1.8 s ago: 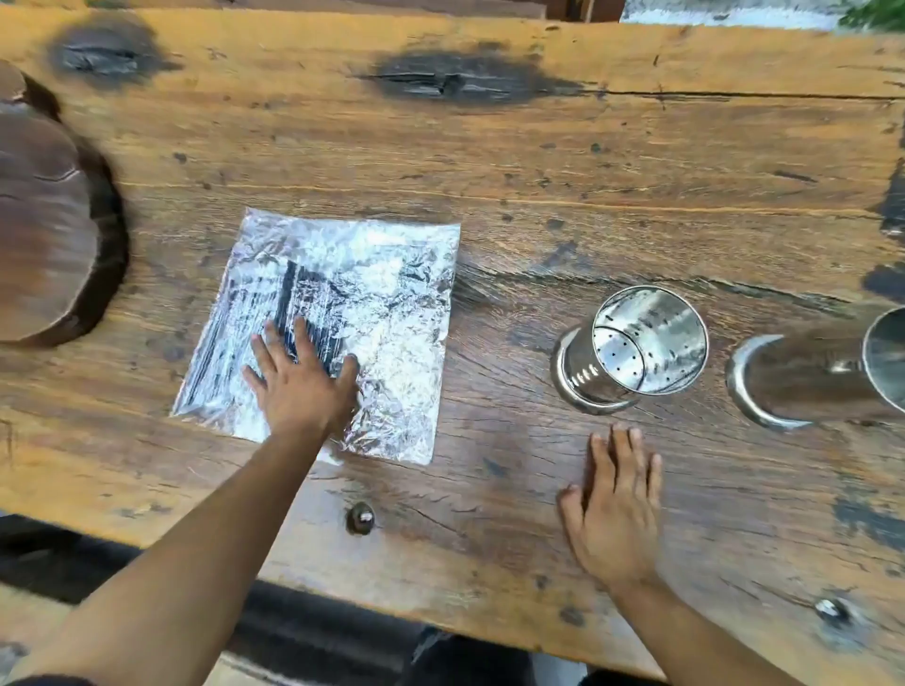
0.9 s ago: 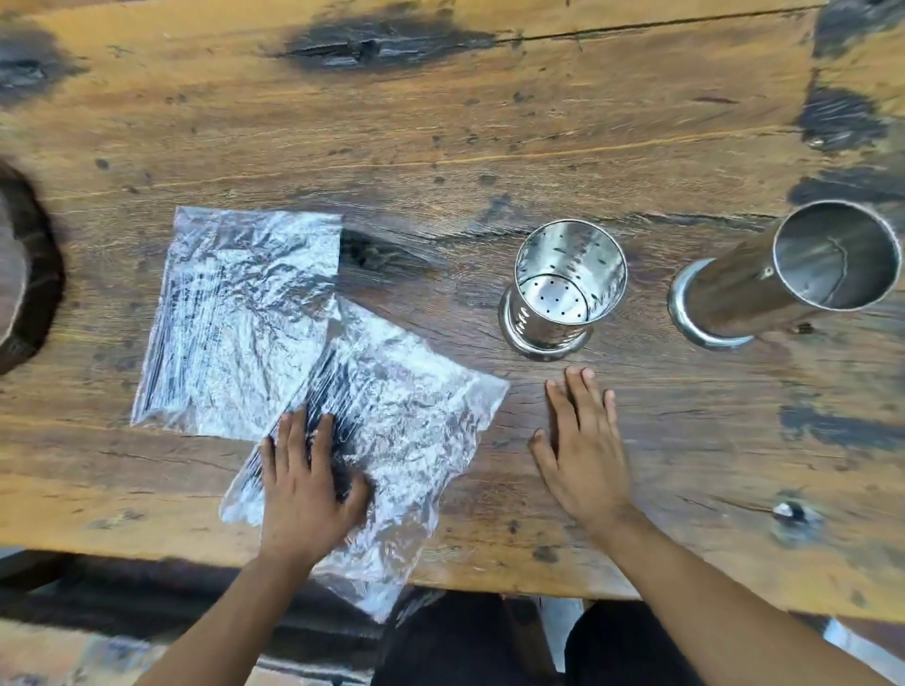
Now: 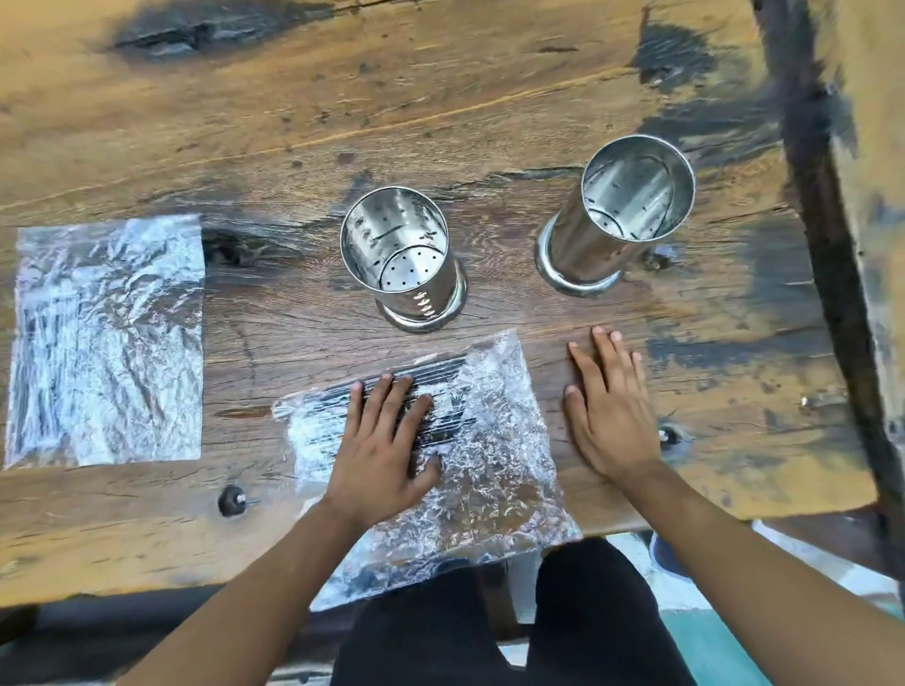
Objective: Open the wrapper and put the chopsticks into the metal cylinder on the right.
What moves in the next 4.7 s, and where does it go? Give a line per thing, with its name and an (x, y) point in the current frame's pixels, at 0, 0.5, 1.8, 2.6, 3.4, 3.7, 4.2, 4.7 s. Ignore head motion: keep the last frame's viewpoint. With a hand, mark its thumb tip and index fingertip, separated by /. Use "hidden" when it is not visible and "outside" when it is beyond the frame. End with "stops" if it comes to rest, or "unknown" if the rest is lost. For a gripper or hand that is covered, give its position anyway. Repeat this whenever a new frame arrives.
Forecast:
left hand: (434, 454)/(418, 398) (453, 433)/(419, 372) (453, 430)/(420, 370) (455, 430)/(420, 371) (439, 429)/(425, 370) (429, 440)/(411, 362) (397, 448)/(361, 368) (398, 446)/(362, 368)
right hand: (576, 384)/(580, 345) (522, 400)/(531, 399) (575, 398)/(576, 406) (578, 469)/(605, 499) (527, 421)/(548, 403) (529, 424)/(541, 423) (533, 401)/(504, 406) (481, 404)/(473, 400)

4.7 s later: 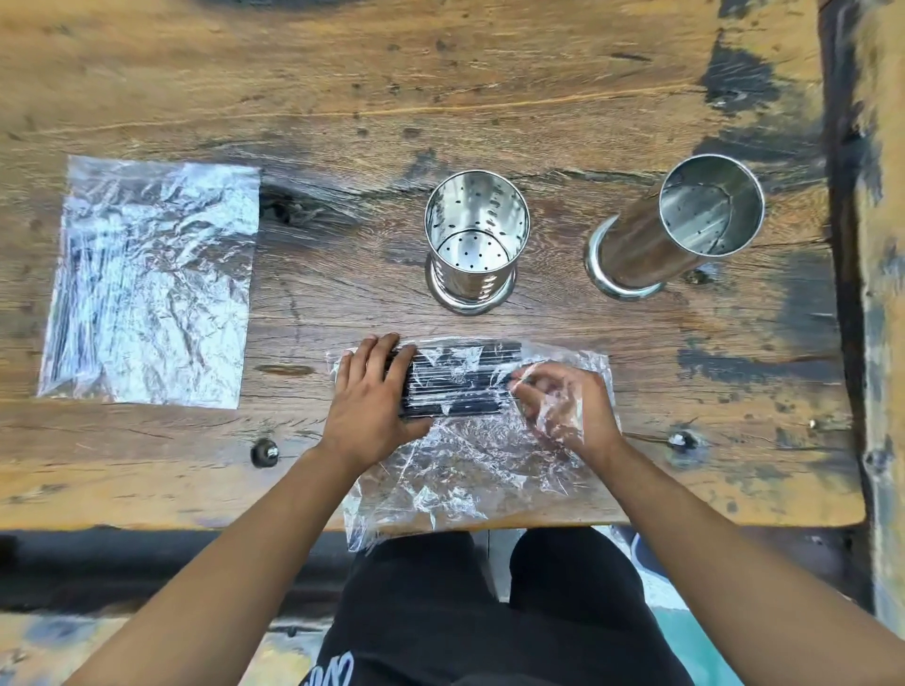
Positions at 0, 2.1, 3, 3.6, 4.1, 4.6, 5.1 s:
clear plastic wrapper bag: (467, 438) (462, 440) (465, 441) (461, 442) (439, 439) (436, 427) (394, 429)
bundle of black chopsticks: (450, 379) (457, 395) (474, 396) (502, 405) (558, 421) (554, 415) (578, 387)
left hand: (434, 420)/(406, 341) (437, 424)/(401, 341) (438, 419)/(404, 346) (438, 424)/(402, 344) (406, 430)/(378, 337) (457, 455)/(435, 369) (405, 445)/(364, 366)
right hand: (521, 389)/(514, 385) (488, 391)/(492, 385) (491, 393)/(485, 365) (498, 390)/(498, 377) (556, 439)/(549, 411) (541, 432)/(547, 401) (560, 398)/(565, 390)

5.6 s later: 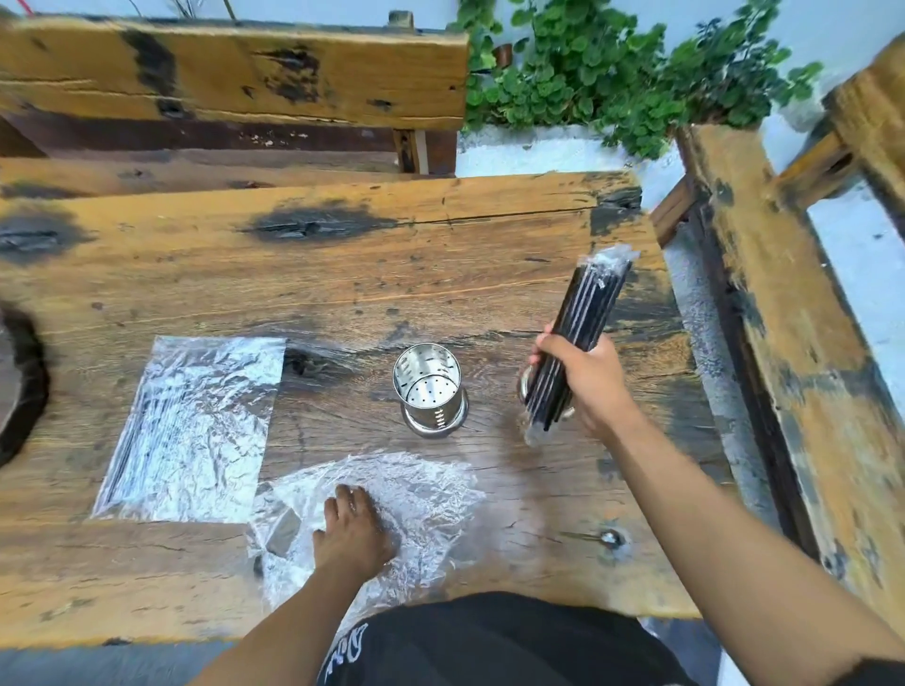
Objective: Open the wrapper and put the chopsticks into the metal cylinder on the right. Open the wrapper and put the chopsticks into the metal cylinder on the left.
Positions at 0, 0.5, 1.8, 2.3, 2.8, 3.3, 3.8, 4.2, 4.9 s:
clear plastic wrapper bag: (368, 530) (389, 516) (393, 514) (392, 513) (381, 526) (294, 612) (181, 604) (157, 586) (170, 417)
clear plastic wrapper bag: (195, 430) (195, 430) (195, 430) (195, 430) (195, 430) (195, 430) (186, 416) (198, 412) (309, 492)
bundle of black chopsticks: (574, 342) (626, 310) (592, 343) stops
bundle of dark brown chopsticks: (139, 446) (139, 446) (139, 446) (139, 446) (139, 446) (139, 446) (132, 442) (156, 436) (264, 480)
left hand: (393, 534)/(357, 486) (412, 523)/(372, 472) (424, 511)/(377, 476) (421, 513)/(373, 474) (402, 536)/(359, 486) (320, 605)/(260, 591) (198, 601)/(129, 611) (162, 589)/(96, 603) (203, 427)/(153, 410)
right hand: (538, 340)/(546, 334) (591, 298)/(596, 295) (593, 347)/(586, 348) (598, 391)/(604, 379) (510, 479)/(506, 485) (363, 479)/(365, 469) (195, 469)/(173, 434) (201, 450)/(189, 412) (283, 522)/(298, 475)

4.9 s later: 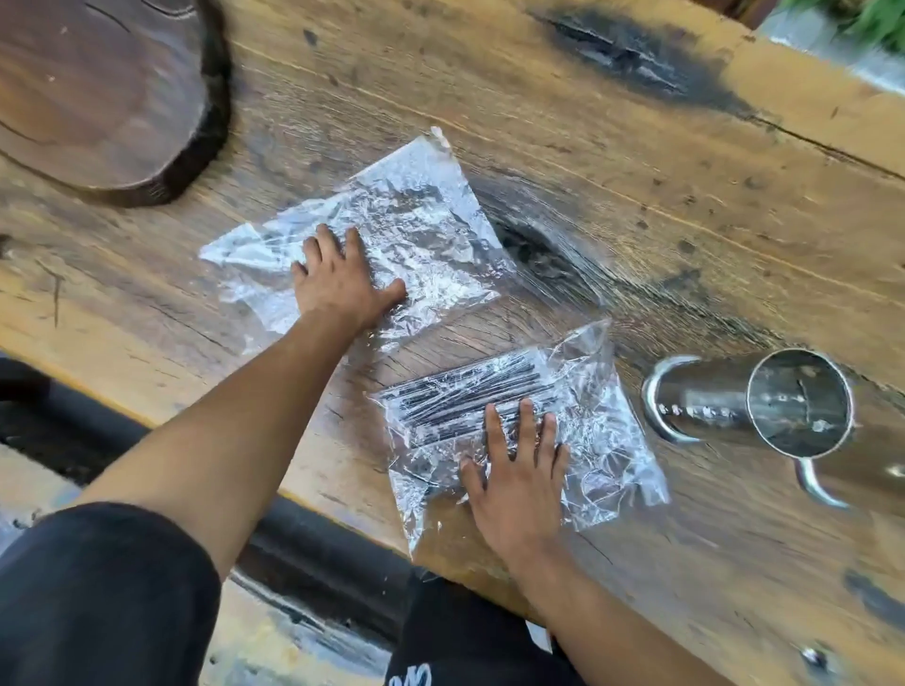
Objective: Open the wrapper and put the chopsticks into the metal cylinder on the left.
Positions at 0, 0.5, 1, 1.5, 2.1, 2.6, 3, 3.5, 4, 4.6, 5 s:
clear plastic wrapper bag: (368, 248) (448, 240) (458, 251) stops
clear plastic wrapper bag: (516, 438) (531, 502) (527, 491) (555, 523) (560, 516) (565, 523) (562, 526) (569, 529) (568, 525) (567, 528) (569, 520)
bundle of dark brown chopsticks: (470, 396) (496, 438) (514, 441) (544, 471) (549, 468) stops
left hand: (405, 283)/(350, 228) (474, 272)/(447, 227) (555, 522)/(547, 442) (593, 561)/(586, 470) (593, 555)/(598, 469) (591, 554)/(598, 468) (589, 553)/(598, 468) (590, 555)/(598, 466) (591, 555)/(598, 465) (593, 555)/(598, 465) (599, 558)/(599, 464)
right hand: (470, 453)/(498, 403) (484, 507)/(517, 453) (606, 536)/(624, 500) (650, 582)/(674, 554) (646, 559)/(664, 561) (671, 574)/(674, 576) (715, 586)/(703, 581) (668, 525)/(696, 521) (701, 516)/(702, 522) (658, 595)/(682, 625) (689, 606)/(695, 637)

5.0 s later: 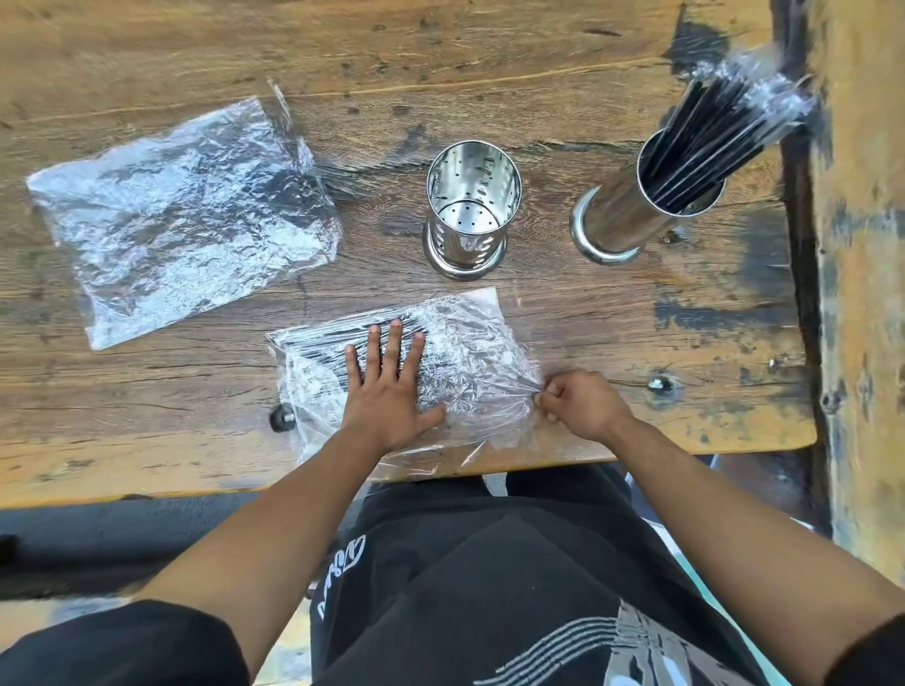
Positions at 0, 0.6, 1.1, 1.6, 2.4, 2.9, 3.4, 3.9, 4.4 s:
clear plastic wrapper bag: (404, 385) (411, 384) (408, 392) (409, 400) (390, 390) (383, 394) (391, 400) (393, 390) (395, 388)
bundle of dark brown chopsticks: (359, 349) (359, 349) (364, 354) (377, 348) (373, 349) (371, 349) (377, 348) stops
left hand: (447, 401)/(414, 330) (455, 413)/(413, 328) (439, 396)/(398, 317) (394, 390)/(340, 311) (365, 389)/(335, 328) (365, 382)/(333, 321) (362, 380)/(329, 320) (336, 347)/(333, 330) (327, 339)/(333, 330)
right hand: (538, 397)/(549, 417) (540, 395)/(553, 407) (518, 357)/(519, 349) (504, 361)/(503, 357) (432, 344)/(431, 342) (435, 355)/(428, 318) (426, 368)/(417, 312) (424, 376)/(418, 312) (415, 374)/(410, 306)

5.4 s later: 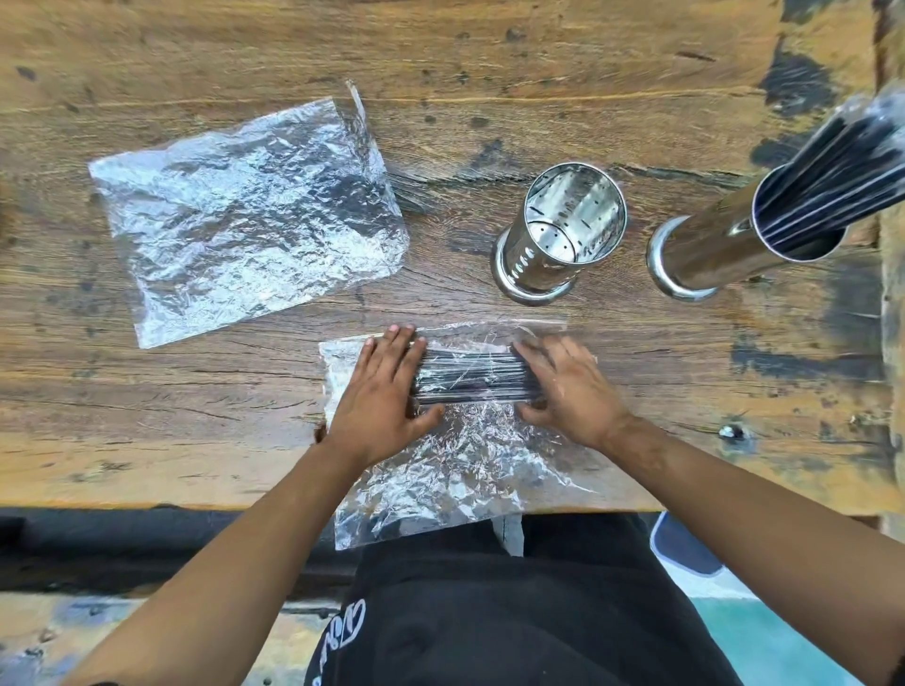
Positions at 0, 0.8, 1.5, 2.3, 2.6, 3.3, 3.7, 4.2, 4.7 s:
clear plastic wrapper bag: (452, 429) (455, 426) (445, 431) (433, 438) (400, 402) (382, 395) stops
bundle of dark brown chopsticks: (474, 376) (497, 382) (515, 392) (542, 385) (566, 383) (675, 135) (692, 59) (635, 164) (589, 197)
left hand: (447, 400)/(421, 329) (459, 413)/(417, 333) (453, 417)/(406, 341) (431, 414)/(387, 349) (405, 416)/(387, 342) (421, 422)/(420, 366) (433, 413)/(418, 360) (419, 401)/(416, 355) (426, 404)/(418, 357)
right hand: (520, 414)/(523, 339) (537, 380)/(529, 367) (544, 413)/(540, 372) (549, 406)/(562, 383) (571, 403)/(577, 397) (622, 163)/(623, 187) (635, 82)/(602, 122) (601, 177)/(605, 154) (582, 215)/(588, 203)

